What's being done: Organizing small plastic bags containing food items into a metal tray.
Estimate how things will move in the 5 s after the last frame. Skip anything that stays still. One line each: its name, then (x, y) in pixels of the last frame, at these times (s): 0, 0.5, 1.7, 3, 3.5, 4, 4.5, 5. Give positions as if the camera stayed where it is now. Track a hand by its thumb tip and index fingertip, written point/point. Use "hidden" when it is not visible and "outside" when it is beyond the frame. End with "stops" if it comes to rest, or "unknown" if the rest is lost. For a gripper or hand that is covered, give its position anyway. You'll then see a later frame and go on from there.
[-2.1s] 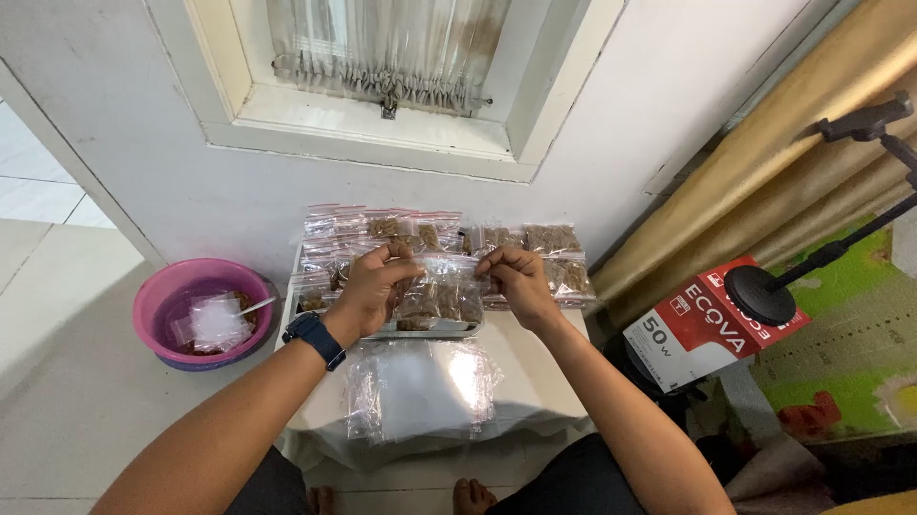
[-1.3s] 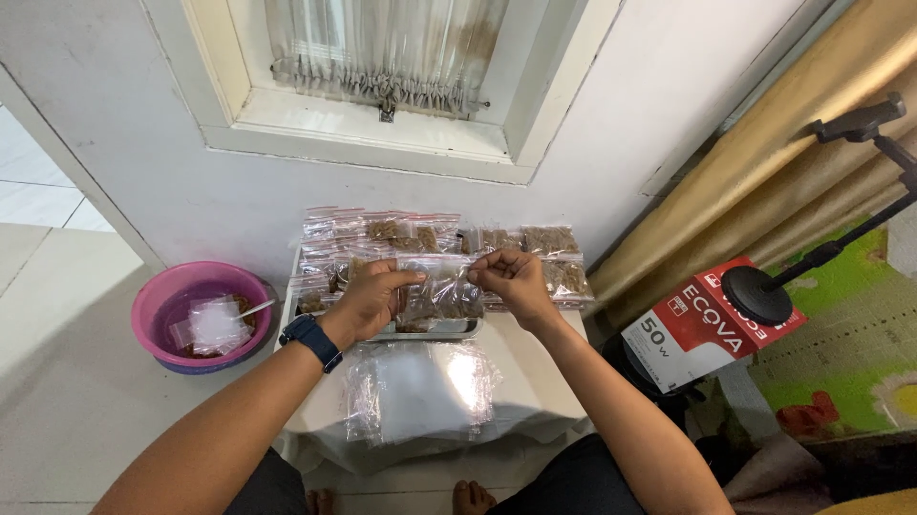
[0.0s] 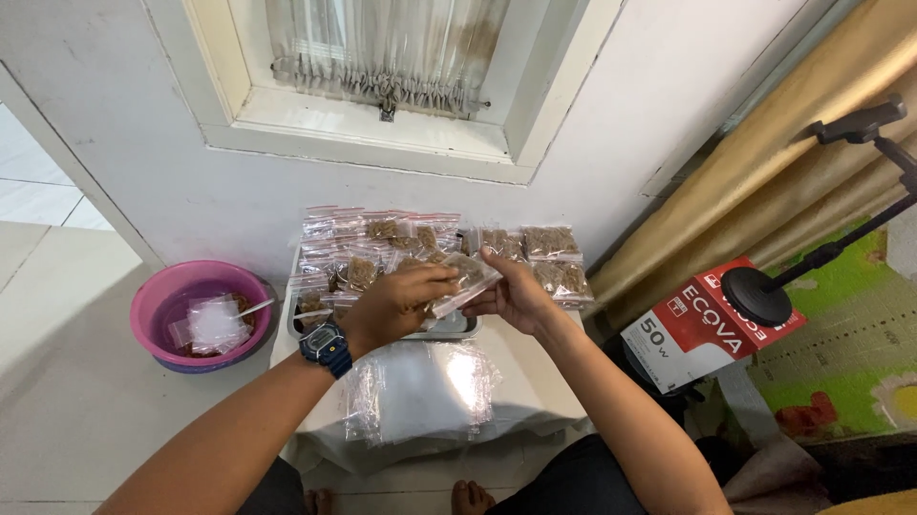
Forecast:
clear zip bag filled with brown food packets: (456, 283) (456, 281) (441, 274) (440, 280) (440, 282) (439, 281) (432, 275) (429, 270)
left hand: (428, 302)/(459, 291) (425, 289)/(460, 245) (438, 278)/(429, 274) (437, 292)/(425, 275) (436, 290)/(422, 282) (433, 289)/(419, 282) (427, 275)/(411, 272) (423, 273)/(408, 267)
right hand: (489, 246)/(467, 282) (481, 264)/(477, 268) (470, 266)/(476, 276) (459, 286)/(464, 270) (464, 278)/(468, 272) (456, 287)/(462, 273) (504, 242)/(494, 241) (531, 233)/(529, 227)

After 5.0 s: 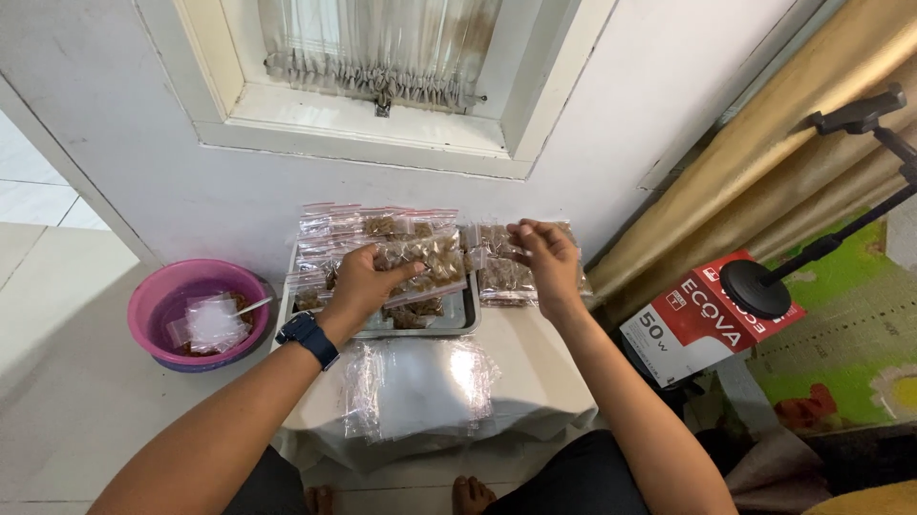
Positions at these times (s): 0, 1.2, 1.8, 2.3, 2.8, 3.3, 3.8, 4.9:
clear zip bag filled with brown food packets: (423, 266) (445, 282) (510, 305) (513, 323) (507, 322) (506, 324) (503, 324) hidden
left hand: (417, 270)/(402, 263) (428, 285)/(413, 257) (425, 281)/(409, 251) (425, 285)/(410, 254) (426, 286)/(413, 257) (425, 289)/(414, 258) (422, 289)/(412, 257) (420, 283)/(415, 263)
right hand: (525, 228)/(524, 222) (467, 281)/(470, 269) (528, 299)/(530, 297) (532, 316)/(533, 315) (526, 321)/(524, 315) (524, 320)/(525, 320) (522, 316)/(530, 309) (474, 323)/(475, 313)

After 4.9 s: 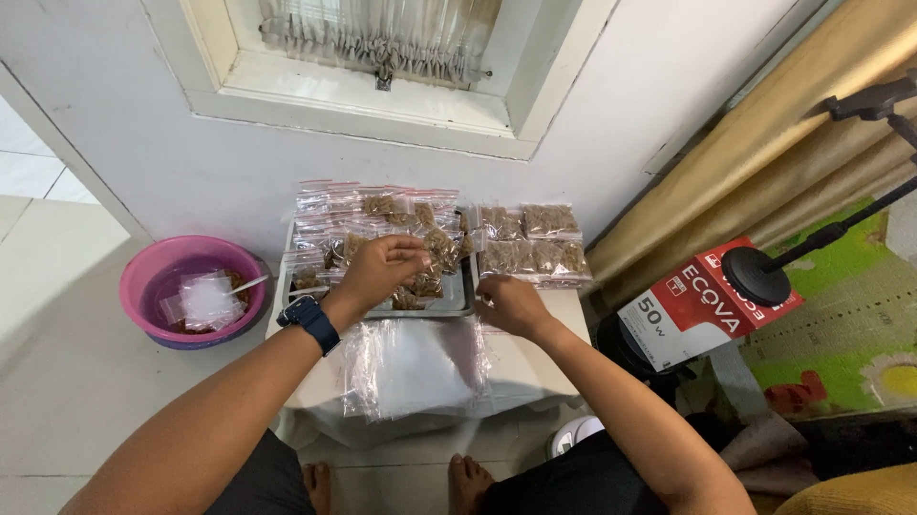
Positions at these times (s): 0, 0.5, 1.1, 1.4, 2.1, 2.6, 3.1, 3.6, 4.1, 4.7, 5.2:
clear plastic zip bag: hidden (419, 368) (421, 361) (431, 321) (442, 258) (448, 255) (446, 249) (443, 256) (446, 267) stops
left hand: (425, 263)/(420, 242) (425, 267)/(424, 247) (429, 269)/(426, 248) (442, 276)/(441, 258) (422, 259)/(415, 249) (428, 262)/(423, 247) (425, 254)/(421, 255) (426, 256)/(421, 257) (439, 259)/(437, 249) (447, 265)/(444, 257) (437, 280)/(439, 268)
right hand: (477, 305)/(479, 294) (437, 380)/(432, 349) (436, 346)/(432, 342) (437, 312)/(425, 314) (518, 217)/(459, 249) (486, 256)/(481, 248) (481, 249)/(491, 227) (479, 241)/(476, 237) (468, 265)/(451, 250) (477, 276)/(439, 257) (476, 272)/(436, 246)

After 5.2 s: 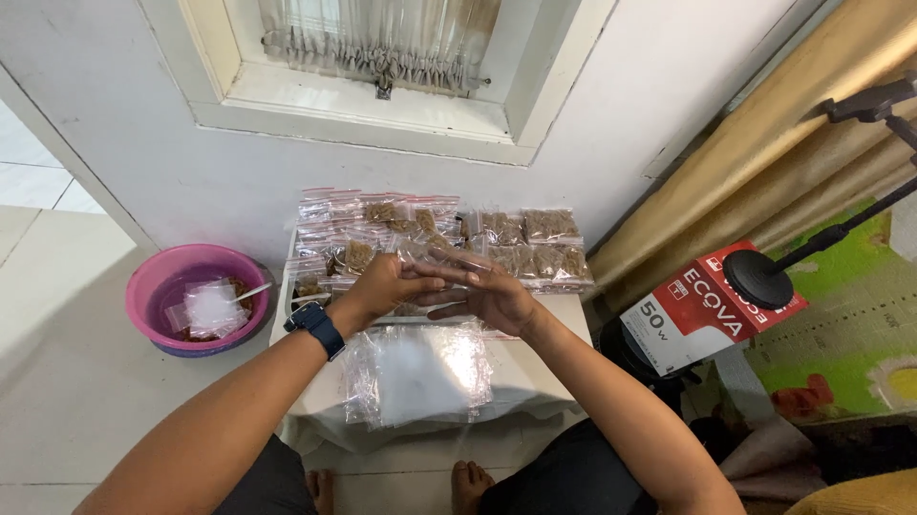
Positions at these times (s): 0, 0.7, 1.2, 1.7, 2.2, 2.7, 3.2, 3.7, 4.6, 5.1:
clear plastic zip bag: (444, 267) (430, 259) (418, 257) (423, 255) (417, 249) (434, 243) (427, 251) (424, 254) stops
small packet of brown food: hidden hidden (420, 302) (442, 290) (463, 268) (449, 261) (443, 262) (445, 263) (448, 259) (479, 256)
left hand: (434, 285)/(436, 272) (415, 256)/(414, 242) (418, 258)/(419, 248) (415, 256)/(417, 248) (411, 246)/(414, 242) (437, 261)/(434, 260) (439, 271)/(430, 254) (438, 273)/(428, 259) (423, 247)/(428, 254) (432, 275)/(425, 253)
right hand: (473, 276)/(433, 250) (479, 256)/(478, 261) (433, 327)/(421, 321) (440, 303)/(443, 286) (478, 264)/(481, 255) (470, 254)/(477, 251) (446, 271)/(455, 251) (445, 278)/(455, 267) (465, 265)/(475, 262) (495, 253)/(500, 257)

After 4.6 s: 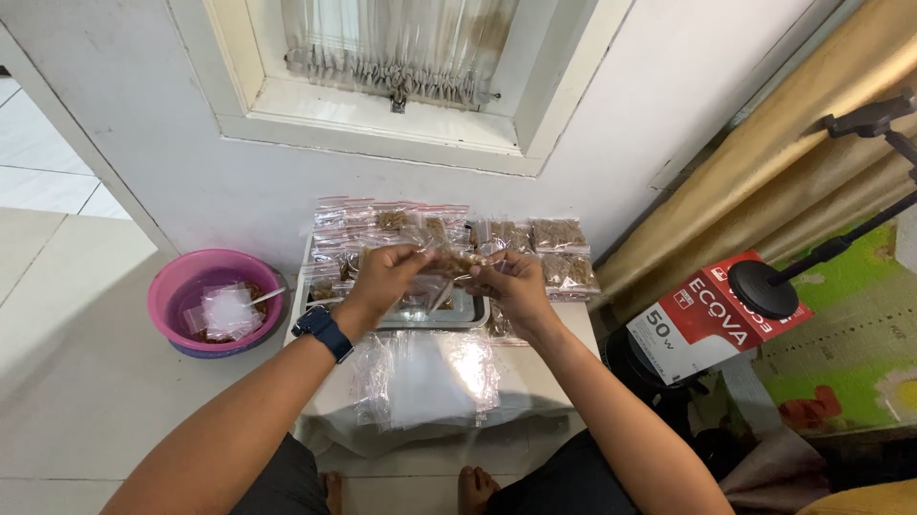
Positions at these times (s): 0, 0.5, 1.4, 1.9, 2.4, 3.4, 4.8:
small packet of brown food: (456, 263) (486, 261) (489, 258) (492, 259) (494, 245) (492, 248) (462, 270)
left hand: (431, 252)/(437, 258) (440, 279)/(433, 258) (426, 260)/(431, 252) (422, 251)/(430, 248) (422, 253)/(426, 245) (417, 251)/(424, 243) (426, 259)/(430, 252)
right hand: (472, 270)/(482, 267) (501, 258)/(506, 262) (500, 259)/(509, 260) (504, 257)/(512, 256) (506, 241)/(513, 242) (499, 252)/(507, 242) (483, 266)/(479, 255)

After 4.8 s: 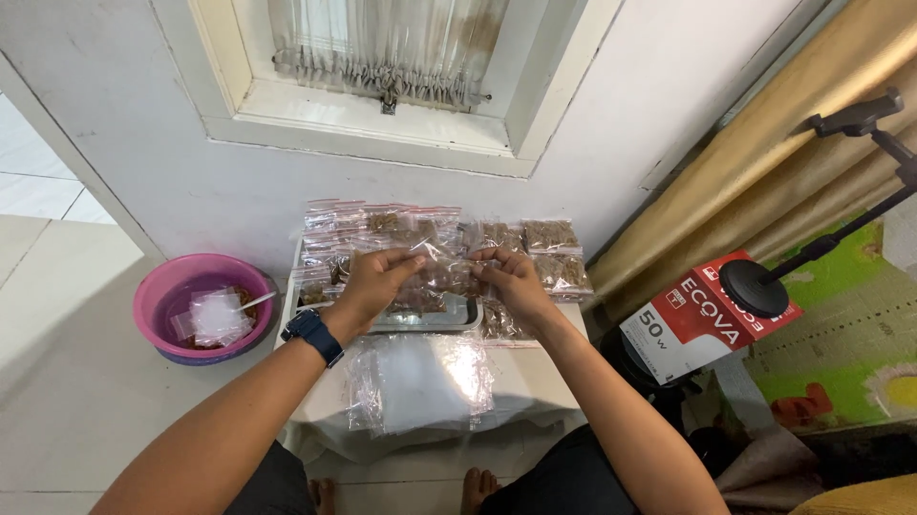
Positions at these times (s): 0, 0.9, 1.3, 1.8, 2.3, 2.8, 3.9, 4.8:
small packet of brown food: (456, 273) (448, 279) (444, 279) (440, 275) (438, 271) stops
left hand: (419, 262)/(423, 255) (421, 258)/(431, 265) (422, 257)/(438, 263) (426, 256)/(436, 262) (447, 296)/(443, 280) (438, 295)/(437, 282) (439, 294)/(437, 278) (442, 298)/(438, 267)
right hand: (476, 269)/(473, 258) (467, 274)/(467, 254) (467, 275)/(464, 257) (461, 278)/(462, 255) (462, 290)/(461, 266) (463, 289)/(461, 270) (462, 277)/(462, 261) (462, 278)/(467, 267)

